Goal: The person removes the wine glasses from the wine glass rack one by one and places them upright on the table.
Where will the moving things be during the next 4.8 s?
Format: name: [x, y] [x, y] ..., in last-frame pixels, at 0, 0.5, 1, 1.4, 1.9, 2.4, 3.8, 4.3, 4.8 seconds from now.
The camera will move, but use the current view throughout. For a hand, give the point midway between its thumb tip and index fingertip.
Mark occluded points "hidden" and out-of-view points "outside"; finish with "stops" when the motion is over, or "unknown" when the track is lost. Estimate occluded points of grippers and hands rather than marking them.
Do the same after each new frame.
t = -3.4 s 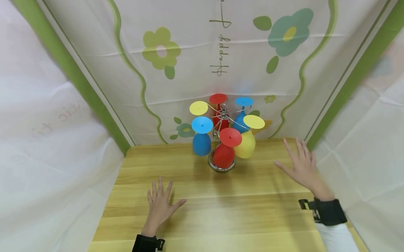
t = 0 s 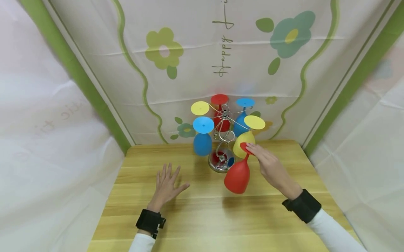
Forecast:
red plastic wine glass: [240, 172] [235, 173] [219, 165] [209, 167] [206, 168] [192, 159] [142, 183] stops
left hand: [182, 177] [185, 175] [195, 172] [204, 170] [205, 168] [190, 157] [139, 179] stops
right hand: [252, 152] [253, 159] [224, 171] [214, 175] [212, 177] [218, 173] [258, 166] [277, 141] [269, 122]

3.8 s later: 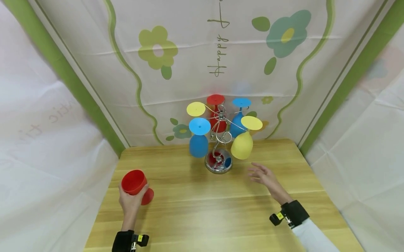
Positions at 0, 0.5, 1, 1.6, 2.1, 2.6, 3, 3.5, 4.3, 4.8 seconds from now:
right hand: [255, 167] [274, 142] [266, 123] [254, 129] [256, 128] [256, 129] [254, 129] [250, 130] [246, 126] [247, 124]

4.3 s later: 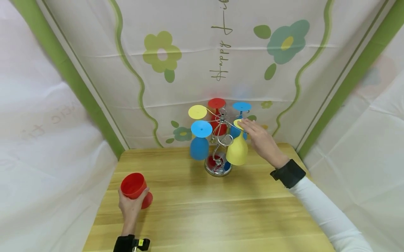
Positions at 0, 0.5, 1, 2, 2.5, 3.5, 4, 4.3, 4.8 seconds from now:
yellow plastic wine glass: [238, 145] [238, 143] [245, 142] [267, 167] [259, 170] [252, 168] [240, 172] [232, 172] [216, 178]
left hand: [133, 187] [133, 187] [133, 187] [132, 187] [134, 187] [134, 187] [128, 180] [153, 176] [193, 180]
right hand: [247, 129] [248, 127] [256, 125] [288, 150] [279, 162] [266, 169] [254, 170] [245, 168] [229, 171]

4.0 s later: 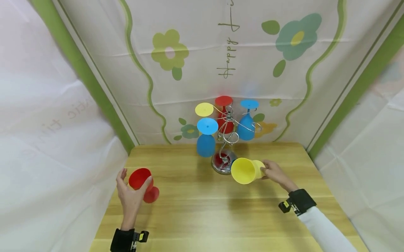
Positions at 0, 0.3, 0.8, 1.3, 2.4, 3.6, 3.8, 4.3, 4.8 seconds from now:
yellow plastic wine glass: [246, 171] [237, 170] [221, 175] [212, 179] [190, 177] [167, 180] stops
left hand: [135, 174] [159, 171] [198, 177] [207, 181] [188, 178] [165, 181] stops
right hand: [260, 169] [251, 167] [235, 169] [225, 174] [231, 178] [248, 187] [250, 186] [265, 164] [278, 126]

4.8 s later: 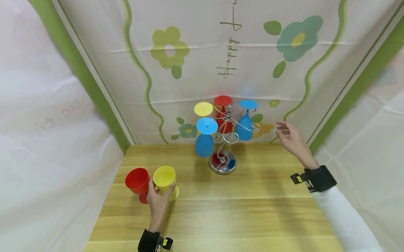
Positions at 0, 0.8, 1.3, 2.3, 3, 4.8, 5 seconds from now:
right hand: [278, 127] [211, 126] [206, 132] [210, 131] unknown

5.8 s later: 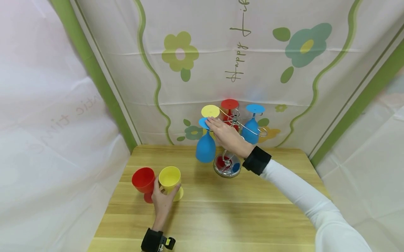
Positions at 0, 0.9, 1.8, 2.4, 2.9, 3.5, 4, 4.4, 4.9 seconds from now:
blue plastic wine glass: hidden [208, 142] [212, 143] [215, 145] [216, 147] [218, 151] [220, 155] [221, 158] [221, 163]

